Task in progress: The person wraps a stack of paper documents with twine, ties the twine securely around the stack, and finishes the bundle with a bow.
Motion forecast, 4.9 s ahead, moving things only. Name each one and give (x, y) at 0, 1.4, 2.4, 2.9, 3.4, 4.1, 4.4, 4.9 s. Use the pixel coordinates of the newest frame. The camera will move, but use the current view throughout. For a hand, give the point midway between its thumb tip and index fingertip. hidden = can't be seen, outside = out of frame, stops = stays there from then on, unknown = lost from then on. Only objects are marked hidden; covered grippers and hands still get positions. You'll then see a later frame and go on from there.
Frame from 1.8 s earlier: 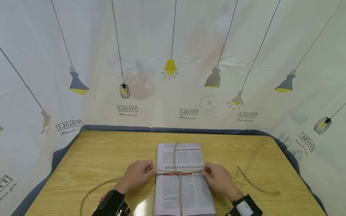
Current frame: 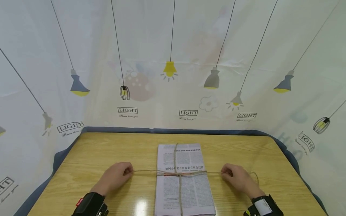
left hand: (136, 171) (129, 170) (152, 147) (174, 146) (185, 147) (186, 149) stops
right hand: (219, 171) (220, 172) (219, 172) (217, 171) (216, 171) (216, 174) (217, 169) (211, 154)

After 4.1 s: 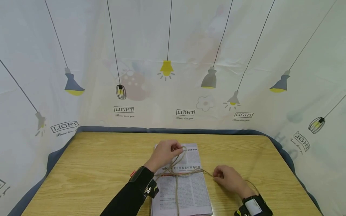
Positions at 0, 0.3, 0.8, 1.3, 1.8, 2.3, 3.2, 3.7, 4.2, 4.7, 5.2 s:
left hand: (183, 149) (182, 148) (183, 149) (184, 150) (184, 150) (184, 150) (182, 149) (170, 153) (163, 158) (156, 161) (144, 166)
right hand: (212, 174) (214, 168) (208, 154) (190, 143) (189, 145) (184, 145) (186, 152) (194, 155) (197, 155) stops

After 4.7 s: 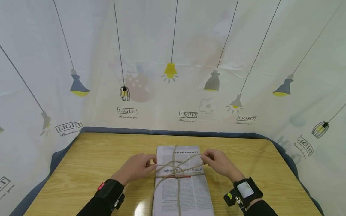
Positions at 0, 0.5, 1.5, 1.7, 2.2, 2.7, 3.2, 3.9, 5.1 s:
left hand: (158, 163) (147, 167) (181, 205) (192, 199) (205, 199) (193, 190) (181, 152) (182, 146) (166, 146)
right hand: (201, 156) (201, 155) (198, 150) (197, 150) (196, 149) (195, 150) (193, 151) (190, 168) (206, 180)

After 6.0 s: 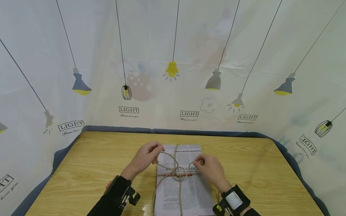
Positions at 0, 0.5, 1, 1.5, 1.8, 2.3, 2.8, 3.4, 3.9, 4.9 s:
left hand: (164, 147) (167, 148) (170, 148) (169, 153) (172, 155) (175, 162) (177, 163) stops
right hand: (194, 160) (192, 165) (191, 168) (183, 164) (181, 167) stops

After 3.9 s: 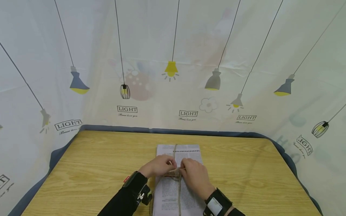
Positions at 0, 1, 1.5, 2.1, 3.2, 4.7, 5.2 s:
left hand: (175, 165) (176, 166) (178, 166) (176, 166) (174, 166) (161, 164) (153, 165)
right hand: (181, 166) (182, 168) (180, 166) (186, 163) (182, 175) (199, 167) (203, 168)

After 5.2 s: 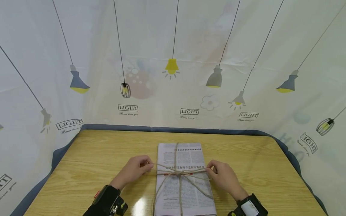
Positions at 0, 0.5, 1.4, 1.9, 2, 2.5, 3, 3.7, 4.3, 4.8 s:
left hand: (155, 164) (152, 164) (148, 165) (147, 165) (147, 164) (150, 158) (150, 162) (145, 164) (143, 163) (143, 162)
right hand: (205, 166) (208, 167) (213, 167) (214, 168) (214, 167) (211, 163) (211, 165) (216, 169) (219, 171) (220, 171)

